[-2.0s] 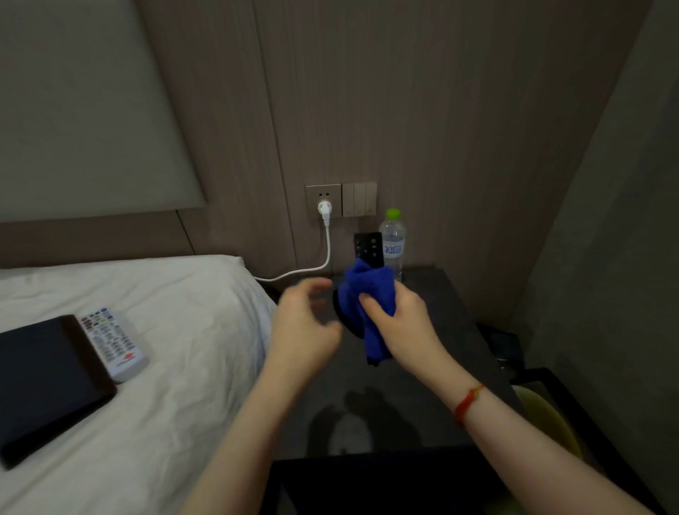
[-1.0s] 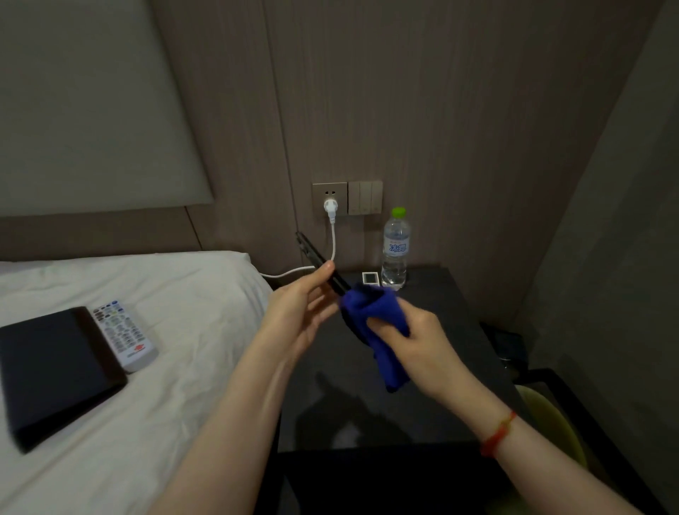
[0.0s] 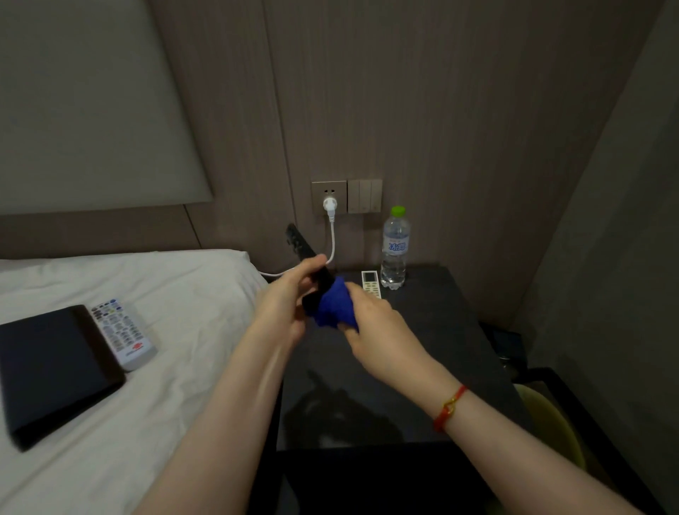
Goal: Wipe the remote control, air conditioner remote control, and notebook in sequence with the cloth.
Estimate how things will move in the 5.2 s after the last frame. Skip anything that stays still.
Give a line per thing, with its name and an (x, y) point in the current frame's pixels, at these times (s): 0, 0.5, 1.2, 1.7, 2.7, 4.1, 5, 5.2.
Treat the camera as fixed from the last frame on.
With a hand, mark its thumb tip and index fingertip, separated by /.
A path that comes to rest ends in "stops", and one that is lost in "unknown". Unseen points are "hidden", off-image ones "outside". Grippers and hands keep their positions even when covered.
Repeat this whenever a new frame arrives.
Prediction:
blue cloth with black trim: (334, 305) (348, 320) (371, 295) (424, 261) (406, 272) (246, 300) (363, 268) (351, 309)
slim black remote control: (314, 268) (323, 264) (326, 258) (353, 274) (362, 282) (303, 284) hidden hidden
white remote with colored buttons: (122, 333) (122, 333) (122, 333) hidden hidden (159, 318) (344, 283) (342, 280)
left hand: (328, 258)/(322, 266) (338, 255)/(327, 256) (332, 246)/(326, 260) (363, 273)/(344, 279) (346, 272)/(349, 279) (183, 329)/(176, 335) (358, 346)/(344, 293) (357, 338)/(341, 290)
right hand: (336, 317)/(331, 277) (338, 313)/(336, 293) (362, 278)/(350, 277) (428, 240)/(423, 236) (408, 254)/(401, 251) (254, 278)/(239, 275) (355, 251)/(352, 248) (330, 306)/(325, 294)

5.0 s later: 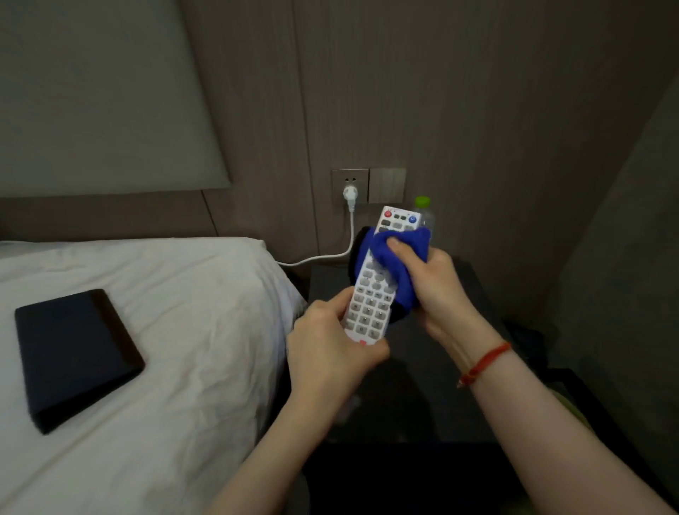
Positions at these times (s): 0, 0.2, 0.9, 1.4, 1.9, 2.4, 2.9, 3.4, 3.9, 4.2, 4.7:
blue cloth with black trim: (395, 260) (381, 304) (416, 248) (400, 308) (388, 325) (391, 335) (388, 322) (405, 282) (415, 293) (387, 338) (384, 368)
white remote with colored buttons: (380, 276) (378, 272) (395, 309) (398, 295) (388, 305) (386, 294) (370, 268) (409, 320) (397, 314) (378, 288) (367, 293)
left hand: (391, 344)/(374, 286) (389, 335)/(371, 283) (402, 372)/(377, 301) (404, 365)/(382, 307) (396, 260)/(378, 262) (390, 255)/(372, 255) (388, 268)/(375, 271) (388, 303)/(401, 293) (396, 298)/(399, 290) (400, 290)/(382, 294) (388, 291)/(361, 293)
right hand: (388, 242)/(383, 239) (359, 300)/(353, 287) (408, 227)/(402, 227) (382, 298)/(380, 285) (371, 331)/(376, 303) (367, 337)/(365, 323) (378, 329)/(376, 281) (393, 292)/(372, 258) (394, 284)/(381, 271) (367, 342)/(375, 288) (365, 350)/(356, 321)

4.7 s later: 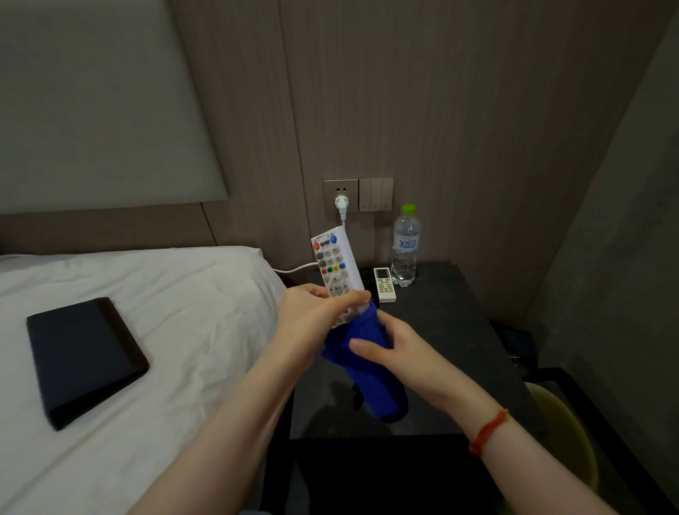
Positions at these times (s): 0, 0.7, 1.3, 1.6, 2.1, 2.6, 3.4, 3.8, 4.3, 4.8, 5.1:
blue cloth with black trim: (366, 359) (362, 352) (360, 317) (391, 294) (429, 268) (422, 274) (282, 295) (229, 309) (236, 305) (247, 282) (297, 251)
white remote with colored buttons: (346, 291) (336, 289) (334, 266) (340, 275) (356, 288) (357, 287) (339, 284) (339, 284) (339, 284) (339, 284) hidden
dark notebook with brown spine: (84, 359) (84, 359) (84, 359) (84, 359) (84, 359) (84, 359) (84, 359) (84, 352) (90, 334) (237, 284) (315, 301)
left hand: (368, 290)/(345, 292) (353, 284)/(339, 293) (359, 274)/(350, 284) (357, 275)/(342, 285) (367, 287)/(346, 289) (362, 280)/(346, 289) (143, 316)/(127, 321) (105, 365)/(55, 391) (103, 331)/(72, 354) (234, 310)/(238, 303) (302, 333)/(306, 314)
right hand: (348, 343)/(341, 318) (346, 340)/(354, 311) (348, 307)/(350, 288) (388, 269)/(380, 275) (432, 246)/(423, 246) (425, 253)/(416, 254) (280, 266)/(272, 272) (224, 279)/(217, 292) (231, 274)/(222, 281) (240, 279)/(228, 262) (280, 253)/(283, 228)

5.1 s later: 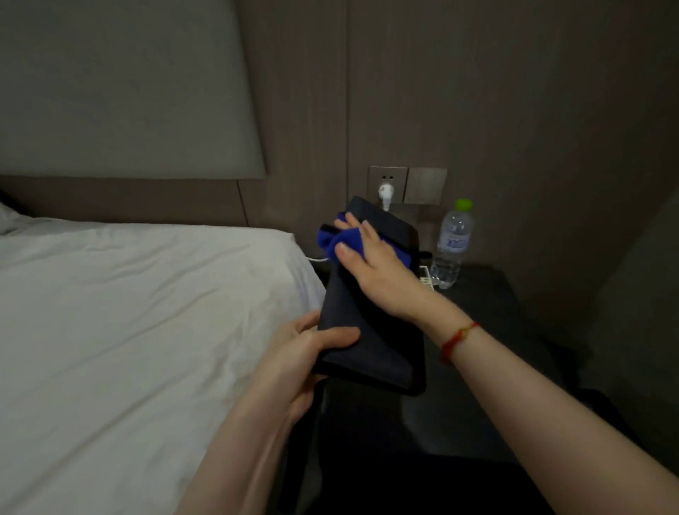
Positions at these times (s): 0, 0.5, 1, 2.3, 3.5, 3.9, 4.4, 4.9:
blue cloth with black trim: (353, 243) (384, 244) (399, 319) (463, 327) (433, 305) (442, 270) (417, 262) (420, 331)
dark notebook with brown spine: (373, 303) (408, 297) (394, 278) (390, 281) (450, 319) (446, 324) (441, 328) (399, 293)
left hand: (358, 338)/(362, 317) (386, 340)/(391, 308) (369, 318)/(372, 292) (376, 294)/(384, 299) (405, 313)/(425, 296) (410, 313)/(428, 306) (408, 315)/(423, 311) (382, 294)/(398, 285)
right hand: (336, 244)/(338, 215) (368, 239)/(368, 205) (376, 316)/(379, 267) (461, 306)/(453, 287) (410, 291)/(397, 244) (451, 254)/(459, 225) (422, 240)/(421, 212) (399, 314)/(385, 271)

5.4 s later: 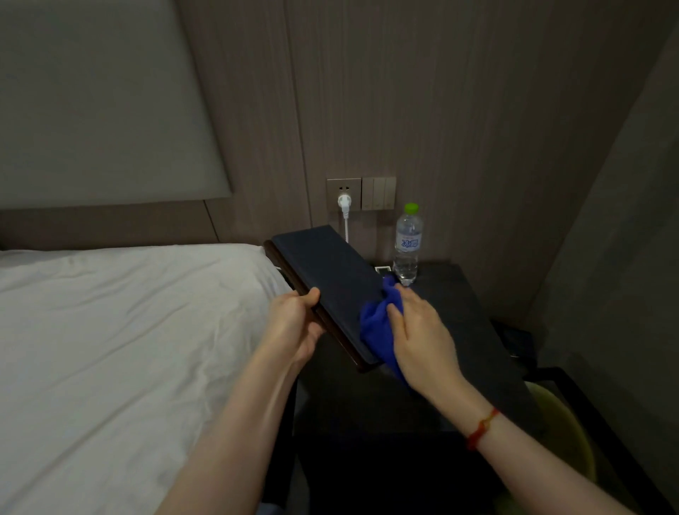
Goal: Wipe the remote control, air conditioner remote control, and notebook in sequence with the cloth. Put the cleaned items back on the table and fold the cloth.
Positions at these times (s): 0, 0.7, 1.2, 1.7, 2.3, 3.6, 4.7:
blue cloth with black trim: (382, 324) (387, 335) (383, 339) (403, 280) (405, 273) (420, 346) (402, 379)
dark notebook with brown spine: (334, 292) (346, 306) (336, 302) (321, 312) (326, 303) (328, 295) (328, 295)
left hand: (321, 293)/(326, 284) (324, 286)/(316, 294) (332, 324)/(333, 328) (308, 319)/(310, 327) (308, 310)/(308, 320) (404, 316)/(410, 308) (351, 366)/(354, 370)
right hand: (387, 302)/(386, 279) (378, 312)/(375, 309) (375, 314)/(372, 324) (404, 255)/(397, 261) (409, 250)/(403, 252) (470, 336)/(440, 361) (452, 383)/(458, 385)

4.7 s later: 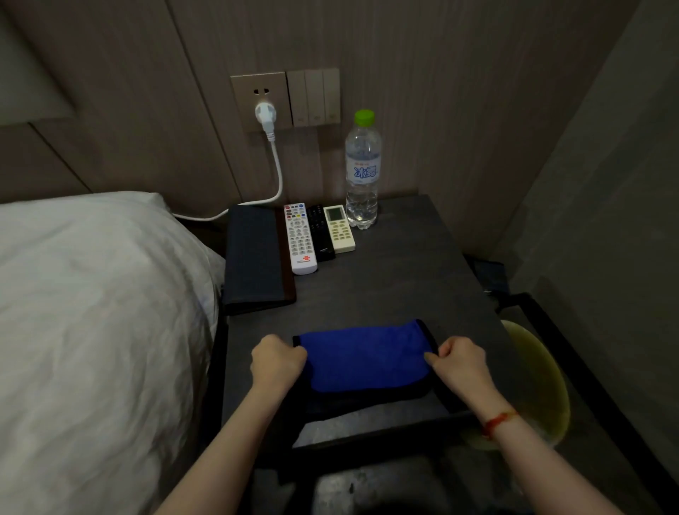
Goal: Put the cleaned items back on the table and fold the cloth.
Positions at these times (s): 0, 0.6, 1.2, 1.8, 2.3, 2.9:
blue cloth with black trim: (364, 361) (361, 361) (331, 358) (340, 360) (373, 315) (416, 225)
left hand: (294, 352)/(298, 360) (301, 360)/(304, 362) (307, 354)/(304, 351) (321, 347)/(314, 357) (342, 307)/(336, 292) (392, 228)/(395, 213)
right hand: (426, 355)/(434, 358) (410, 343)/(416, 341) (328, 347)/(333, 337) (362, 338)/(369, 326) (401, 310)/(395, 304) (441, 221)/(432, 212)

